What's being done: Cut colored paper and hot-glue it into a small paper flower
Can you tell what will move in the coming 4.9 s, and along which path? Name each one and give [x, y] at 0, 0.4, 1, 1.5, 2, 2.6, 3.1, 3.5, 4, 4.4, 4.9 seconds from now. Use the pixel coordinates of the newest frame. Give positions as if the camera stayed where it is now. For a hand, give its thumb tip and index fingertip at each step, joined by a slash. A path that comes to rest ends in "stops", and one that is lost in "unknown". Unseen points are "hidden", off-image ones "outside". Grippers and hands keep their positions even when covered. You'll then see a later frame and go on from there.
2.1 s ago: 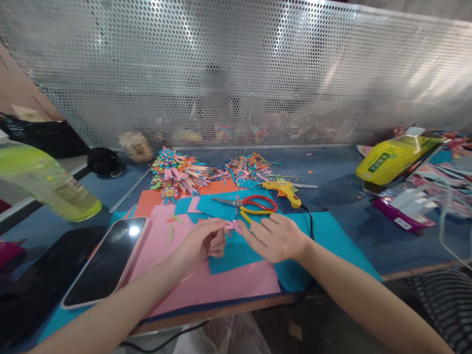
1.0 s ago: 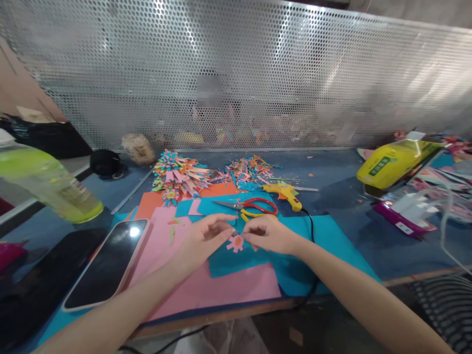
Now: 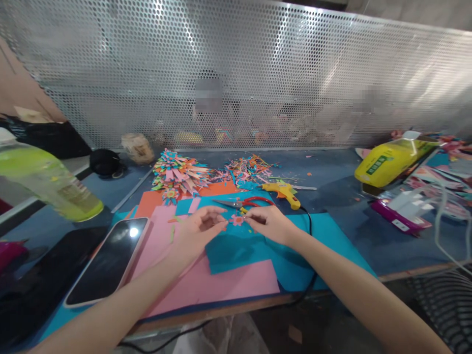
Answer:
left hand: [227, 221]/[224, 213] [225, 216]/[224, 213] [227, 219]/[229, 217] [229, 222]/[228, 217] [227, 222]/[226, 218] [226, 217]/[223, 213] [222, 215]/[225, 214] [218, 212]/[220, 219] [214, 214]/[213, 225] [214, 210]/[211, 226] [225, 220]/[218, 237]

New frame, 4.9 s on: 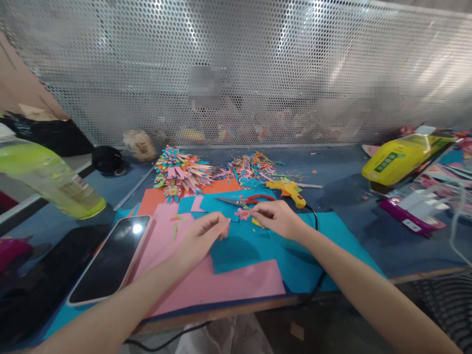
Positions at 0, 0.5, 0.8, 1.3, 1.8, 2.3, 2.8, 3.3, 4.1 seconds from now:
left hand: [229, 219]/[222, 237] [234, 228]/[230, 231] [241, 237]/[243, 237] [251, 270]/[258, 273] [244, 251]/[248, 249] [239, 242]/[244, 241] [239, 239]/[244, 237] [238, 239]/[240, 238] [240, 248]/[244, 249]

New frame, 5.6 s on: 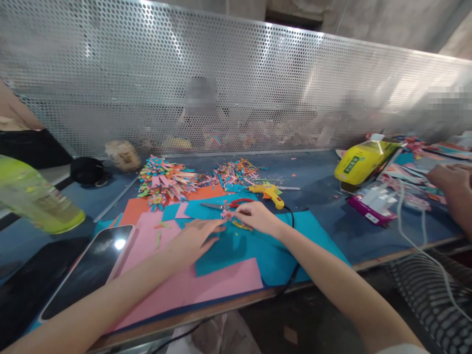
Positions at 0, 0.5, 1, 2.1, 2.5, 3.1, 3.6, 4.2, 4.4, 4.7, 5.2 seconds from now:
small pink paper flower: [228, 214] [228, 213] [227, 212] [228, 212] [227, 213] [225, 215] [224, 222] [224, 221] [227, 213] [224, 222] [223, 223]
left hand: [218, 239]/[228, 224] [222, 233]/[235, 225] [226, 242]/[247, 240] [263, 314]/[281, 310] [258, 301]/[275, 303] [219, 226]/[216, 214] [217, 217]/[218, 213] [219, 219]/[220, 217] [213, 214]/[212, 208] [199, 210]/[203, 205] [194, 223]/[202, 214]

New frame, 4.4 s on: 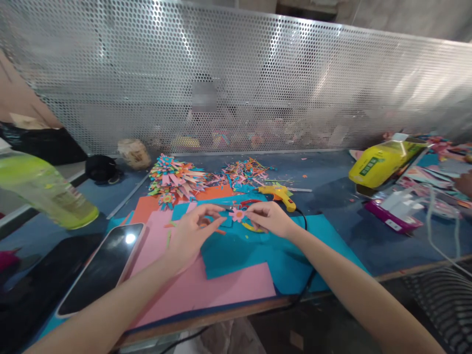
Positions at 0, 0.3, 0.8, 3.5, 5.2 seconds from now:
small pink paper flower: [237, 214] [234, 224] [233, 225] [231, 247] [231, 247]
smartphone in pink case: [103, 268] [103, 268] [103, 268] [113, 267] [28, 314]
left hand: [225, 215]/[223, 209] [210, 211]/[213, 206] [203, 223]/[211, 214] [139, 243]/[136, 218] [94, 262]/[110, 220]
right hand: [245, 214]/[252, 225] [245, 222]/[244, 228] [244, 225]/[242, 232] [244, 224]/[235, 220] [246, 225]/[238, 223]

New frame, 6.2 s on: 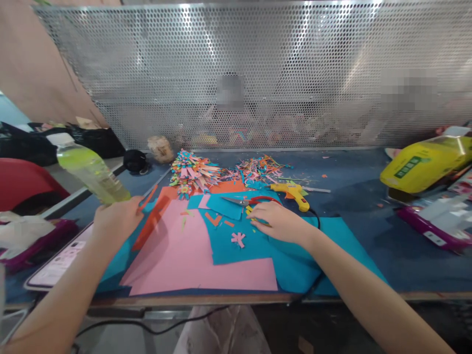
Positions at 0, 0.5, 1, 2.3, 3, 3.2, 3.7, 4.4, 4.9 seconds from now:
red and yellow scissors: [250, 205] [250, 204] [250, 205] [264, 201] [262, 216] stops
orange paper strip: [148, 199] [208, 189] [207, 208] [203, 207] [213, 186] [215, 188] stops
left hand: [143, 211]/[144, 201] [207, 198]/[205, 185] [198, 208]/[195, 191] [211, 196]/[209, 184] [214, 188]/[209, 176] [215, 190]/[211, 178] stops
right hand: [254, 223]/[248, 222] [256, 215]/[250, 208] [257, 213]/[252, 203] [257, 210]/[265, 192] [253, 224]/[250, 199] stops

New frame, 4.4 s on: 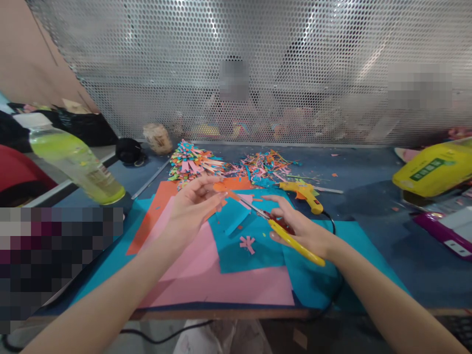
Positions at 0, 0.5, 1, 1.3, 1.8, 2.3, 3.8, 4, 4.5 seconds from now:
red and yellow scissors: [273, 221] [273, 221] [273, 221] [272, 220] [273, 220] [273, 220] [272, 223] [272, 221] [278, 209]
orange paper strip: [225, 192] [226, 191] [226, 192] [226, 191] [222, 190] [235, 201] [241, 203] [241, 203] [227, 206]
left hand: [226, 194]/[221, 180] [226, 195]/[221, 180] [226, 195]/[221, 180] [226, 195]/[220, 180] [226, 195]/[221, 182] [234, 199]/[228, 191] [241, 202]/[233, 195] [242, 202]/[233, 195] [233, 208]/[231, 200]
right hand: [268, 234]/[262, 203] [268, 233]/[262, 203] [269, 235]/[262, 202] [268, 234]/[262, 202] [269, 230]/[263, 199] [267, 231]/[262, 200] [266, 234]/[260, 202] [265, 234]/[261, 201] [273, 213]/[277, 187]

